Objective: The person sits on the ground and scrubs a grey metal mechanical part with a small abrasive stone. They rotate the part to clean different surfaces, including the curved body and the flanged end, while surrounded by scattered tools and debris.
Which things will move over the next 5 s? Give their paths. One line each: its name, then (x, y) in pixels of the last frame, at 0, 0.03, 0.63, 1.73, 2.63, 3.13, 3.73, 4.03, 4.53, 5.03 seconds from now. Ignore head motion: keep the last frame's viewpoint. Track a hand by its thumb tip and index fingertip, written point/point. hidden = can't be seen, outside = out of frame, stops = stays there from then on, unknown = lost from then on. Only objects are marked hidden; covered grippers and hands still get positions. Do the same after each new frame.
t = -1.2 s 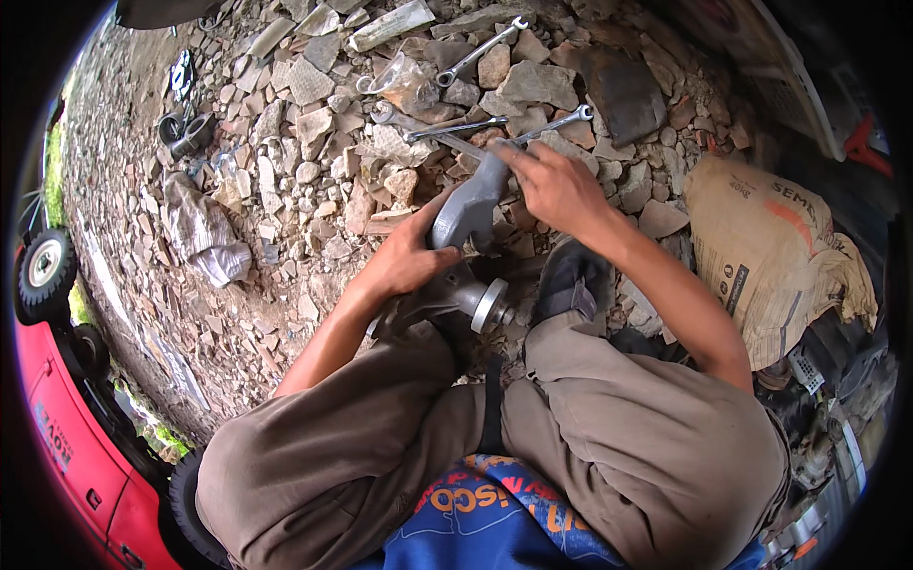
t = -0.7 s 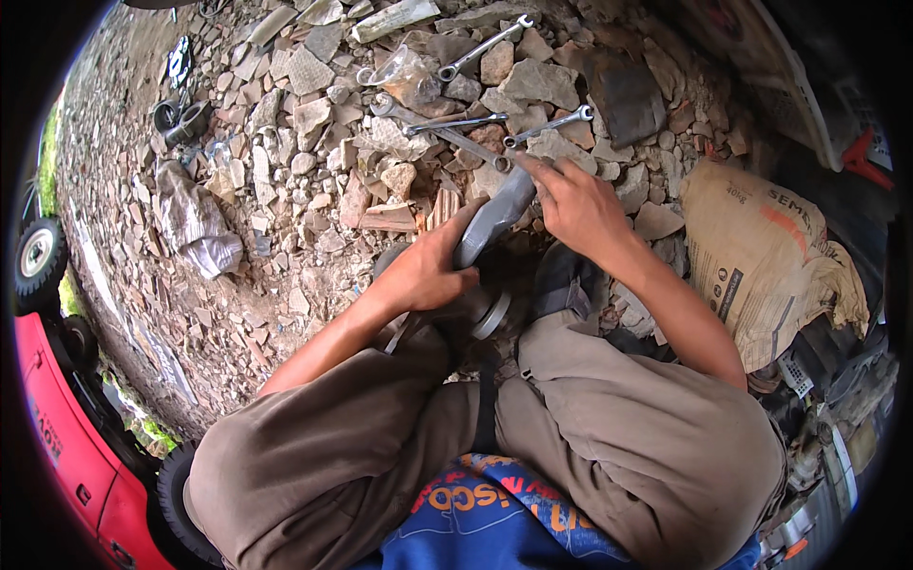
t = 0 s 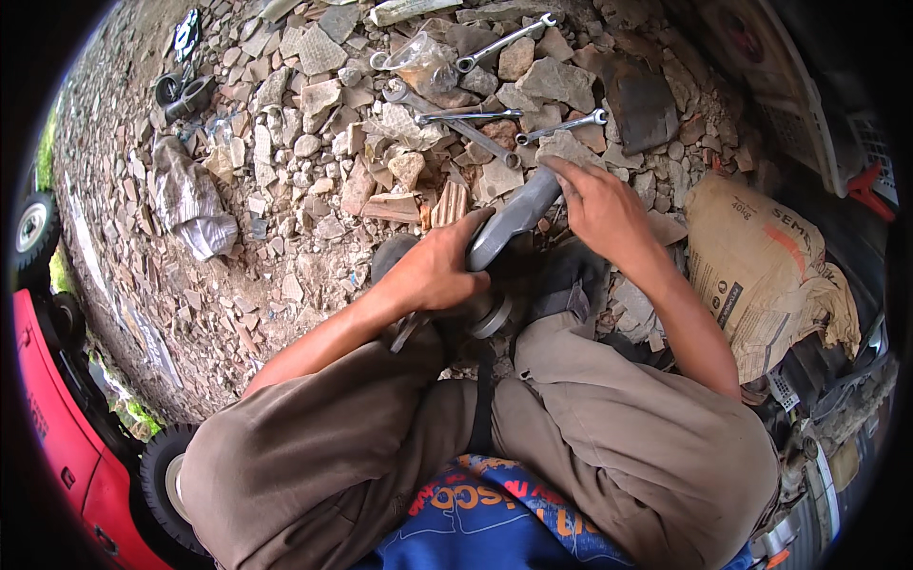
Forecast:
grey metal water pump housing: (488, 256) (488, 256) (472, 246) (451, 230) (453, 255) (464, 255) stops
small grey abrasive stone: (562, 182) (562, 182) (560, 185) (527, 206) (522, 257) (539, 225) (503, 211) (504, 204) hidden hidden
left hand: (481, 279)/(489, 211) (481, 278)/(488, 210) (467, 265)/(478, 195) (451, 250)/(433, 211) (443, 269)/(447, 246) (448, 255)/(432, 240) (462, 235)/(441, 197) (468, 235)/(448, 198) (473, 233)/(445, 204) (470, 236)/(438, 209)
right hand: (560, 200)/(539, 171) (560, 199)/(539, 171) (564, 186)/(557, 150) (506, 214)/(520, 196) (496, 272)/(514, 248) (525, 227)/(538, 203) (502, 217)/(490, 191) (510, 204)/(495, 177) (506, 200)/(488, 182) (500, 198)/(491, 184)

